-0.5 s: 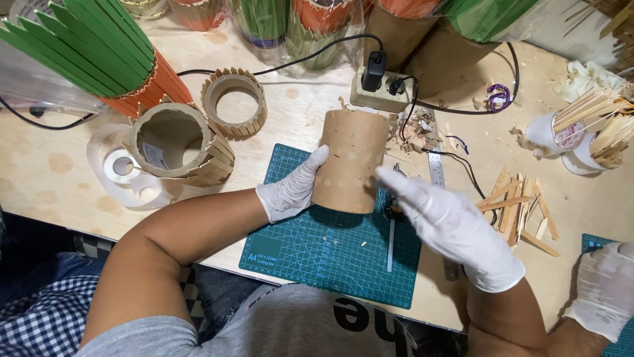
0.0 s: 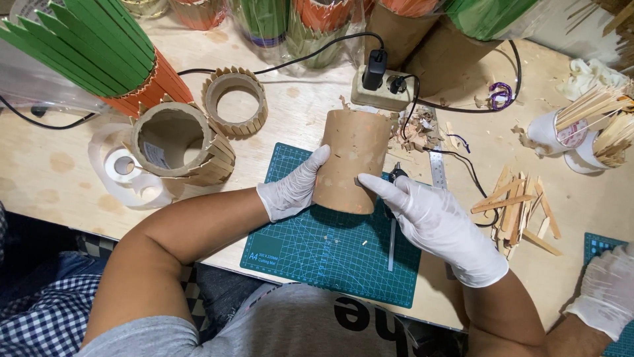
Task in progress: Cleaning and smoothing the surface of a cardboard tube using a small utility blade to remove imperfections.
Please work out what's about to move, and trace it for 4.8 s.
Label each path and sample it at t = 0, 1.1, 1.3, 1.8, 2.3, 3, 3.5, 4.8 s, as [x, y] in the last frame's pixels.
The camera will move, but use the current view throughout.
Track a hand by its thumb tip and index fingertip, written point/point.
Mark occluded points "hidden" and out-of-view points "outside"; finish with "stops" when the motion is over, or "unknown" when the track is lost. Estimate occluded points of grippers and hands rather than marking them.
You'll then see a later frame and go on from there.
plain brown cardboard tube: [352, 162] [358, 175] [358, 174] [357, 173] [357, 174] [360, 178] [352, 161] [361, 164]
small metal utility blade: [362, 182] [372, 181] [372, 177] [374, 176] [375, 175] [443, 159] hidden hidden
left hand: [333, 143]/[355, 143] [353, 160]/[364, 138] [353, 162]/[363, 137] [355, 161]/[365, 134] [337, 166]/[364, 138] [341, 170]/[370, 146] [334, 174]/[359, 122] [352, 164]/[354, 121]
right hand: [403, 194]/[366, 169] [403, 185]/[387, 167] [394, 187]/[378, 178] [432, 180]/[400, 141] [407, 185]/[380, 161] [448, 179]/[439, 147] [420, 275]/[396, 252] [413, 177]/[382, 149]

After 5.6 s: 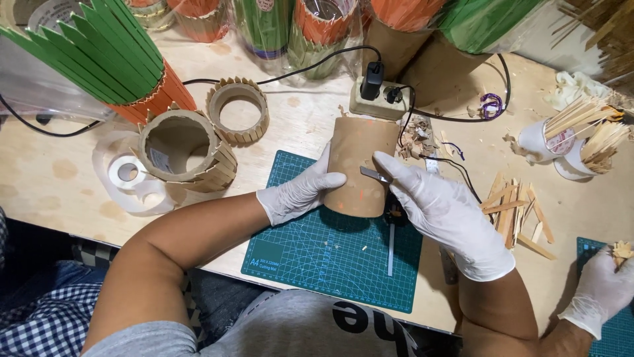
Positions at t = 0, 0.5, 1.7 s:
small metal utility blade: [373, 175] [368, 169] [366, 161]

